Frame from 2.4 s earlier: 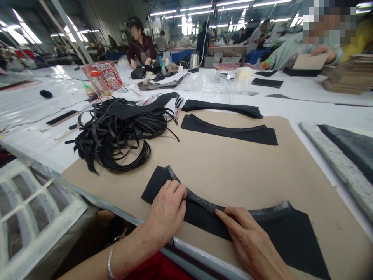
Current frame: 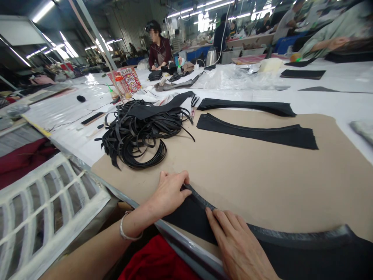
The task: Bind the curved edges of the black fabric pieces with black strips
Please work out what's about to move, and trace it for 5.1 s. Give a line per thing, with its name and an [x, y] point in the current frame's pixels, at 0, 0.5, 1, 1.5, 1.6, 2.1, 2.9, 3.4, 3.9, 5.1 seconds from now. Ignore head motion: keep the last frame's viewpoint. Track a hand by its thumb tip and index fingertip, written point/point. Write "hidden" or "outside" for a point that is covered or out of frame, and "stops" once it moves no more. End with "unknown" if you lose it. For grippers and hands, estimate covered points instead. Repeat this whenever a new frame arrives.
curved black fabric piece: [256, 249] [256, 249] [256, 249] [256, 249] [256, 249] [256, 249] [189, 222] [192, 222] [186, 219] [181, 216]
thin black binding strip: [245, 226] [244, 225] [206, 204] [190, 191] [190, 190] [190, 191] [187, 190] [185, 187] [181, 182] [174, 179]
left hand: [191, 193]/[189, 187] [185, 187]/[186, 183] [184, 188]/[184, 181] [177, 186]/[183, 185] [173, 188]/[183, 185] [172, 192]/[182, 185] [179, 184]/[183, 183] [171, 182]/[180, 180] [168, 176]/[174, 180] [165, 185]/[171, 183]
right hand: [227, 238]/[208, 210] [228, 236]/[208, 209] [219, 228]/[201, 205] [202, 216]/[190, 195] [202, 216]/[189, 194] [203, 215]/[189, 195] [187, 191]/[186, 181] [189, 188]/[186, 191] [187, 187]/[183, 187] [176, 185]/[178, 192]

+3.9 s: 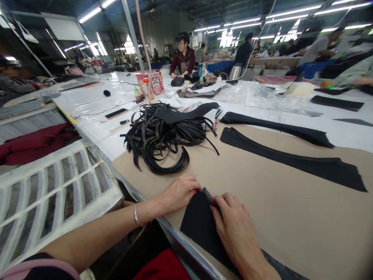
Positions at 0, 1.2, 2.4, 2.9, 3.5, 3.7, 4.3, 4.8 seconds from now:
curved black fabric piece: [217, 245] [203, 237] [207, 235] [237, 260] [266, 271] [268, 270] [208, 235] [206, 234]
thin black binding strip: [211, 199] [203, 195] [209, 195] [279, 263] [263, 249] [263, 248] [255, 243] [252, 239]
left hand: [198, 190]/[203, 195] [192, 199]/[198, 197] [197, 201]/[205, 199] [210, 196]/[215, 195] [206, 193]/[211, 199] [202, 191]/[211, 198] [195, 198]/[205, 197] [195, 199]/[203, 195]
right hand: [217, 207]/[212, 206] [205, 201]/[207, 210] [217, 211]/[210, 198] [217, 203]/[215, 201] [220, 206]/[212, 205] [219, 210]/[211, 208] [218, 211]/[206, 196] [215, 207]/[203, 189]

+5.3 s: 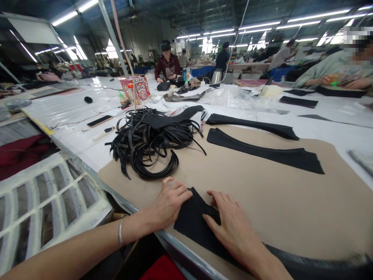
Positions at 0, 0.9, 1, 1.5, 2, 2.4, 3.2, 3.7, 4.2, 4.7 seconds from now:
curved black fabric piece: [227, 253] [276, 268] [274, 266] [284, 269] [282, 269] [256, 269] [259, 269] [265, 276] [251, 271] [260, 279]
thin black binding strip: [268, 248] [273, 249] [273, 250] [284, 255] [285, 255] [296, 260] [315, 269] [332, 279] [239, 240] [252, 248]
left hand: [181, 198]/[193, 198] [206, 204]/[213, 212] [205, 205]/[212, 213] [205, 212]/[217, 216] [207, 215]/[223, 217] [207, 231]/[225, 225] [213, 236]/[235, 230] [233, 250]/[253, 240] [230, 248]/[240, 236] [238, 243]/[252, 248]
right hand: [207, 212]/[206, 193] [220, 218]/[216, 216] [221, 219]/[216, 217] [231, 227]/[223, 228] [233, 229]/[223, 232] [237, 234]/[232, 236] [255, 250]/[251, 258] [264, 259]/[255, 261] [249, 251]/[245, 251] [264, 260]/[256, 255]

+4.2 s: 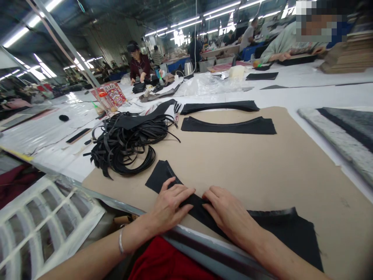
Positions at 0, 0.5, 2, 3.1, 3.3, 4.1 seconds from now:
curved black fabric piece: [207, 218] [213, 221] [226, 228] [209, 221] [208, 219] [220, 231]
thin black binding strip: [199, 199] [209, 202] [224, 211] [211, 207] [210, 205] [220, 212]
left hand: [191, 206]/[198, 196] [198, 202]/[209, 202] [204, 222]/[220, 209] [197, 204]/[202, 196] [187, 186]/[190, 176] [214, 217]/[224, 210]
right hand: [208, 205]/[205, 206] [216, 207]/[212, 206] [234, 218]/[230, 222] [222, 213]/[218, 218] [221, 212]/[218, 217] [228, 217]/[226, 214]

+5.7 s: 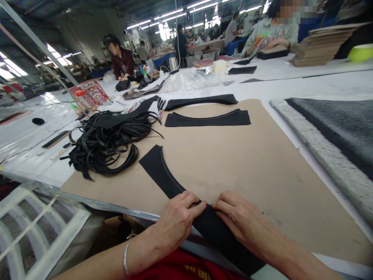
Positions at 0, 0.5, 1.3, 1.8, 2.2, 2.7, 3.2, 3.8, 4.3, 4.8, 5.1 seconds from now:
curved black fabric piece: [201, 222] [205, 223] [186, 206] [185, 204] [188, 207] [188, 207] [185, 205] [194, 212] [196, 211] stops
thin black binding strip: [183, 190] [189, 193] [188, 193] [191, 195] [194, 197] [193, 197] [191, 196] [197, 200] [199, 200] stops
left hand: [198, 211]/[209, 206] [192, 219]/[205, 205] [210, 210]/[224, 212] [217, 215]/[228, 218] [214, 231]/[229, 218] [224, 232]/[235, 216] [221, 221]/[231, 209] [236, 220]/[251, 218] [243, 223]/[253, 223] [246, 233]/[257, 219] [246, 234]/[260, 219]
right hand: [219, 210]/[214, 216] [223, 212]/[222, 218] [235, 219]/[231, 215] [237, 218]/[234, 223] [243, 220]/[240, 226] [246, 223]/[240, 225] [248, 223]/[239, 218] [261, 225]/[251, 217] [265, 222]/[254, 221] [276, 231]/[258, 220] [281, 234]/[260, 219]

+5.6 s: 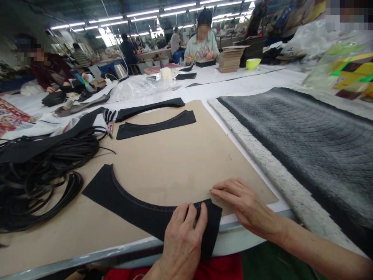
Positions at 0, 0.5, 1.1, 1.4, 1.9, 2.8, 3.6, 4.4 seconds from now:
left hand: [195, 221]/[205, 205] [192, 220]/[200, 206] [200, 203]/[206, 196] [198, 203]/[207, 201] [199, 204]/[205, 212] [209, 207]/[213, 209] [202, 200]/[208, 205] [205, 205]/[210, 209]
right hand: [229, 200]/[211, 195] [218, 205]/[215, 203] [216, 210]/[214, 202] [218, 211]/[214, 206] [217, 213]/[215, 216] [215, 210]/[211, 220] stops

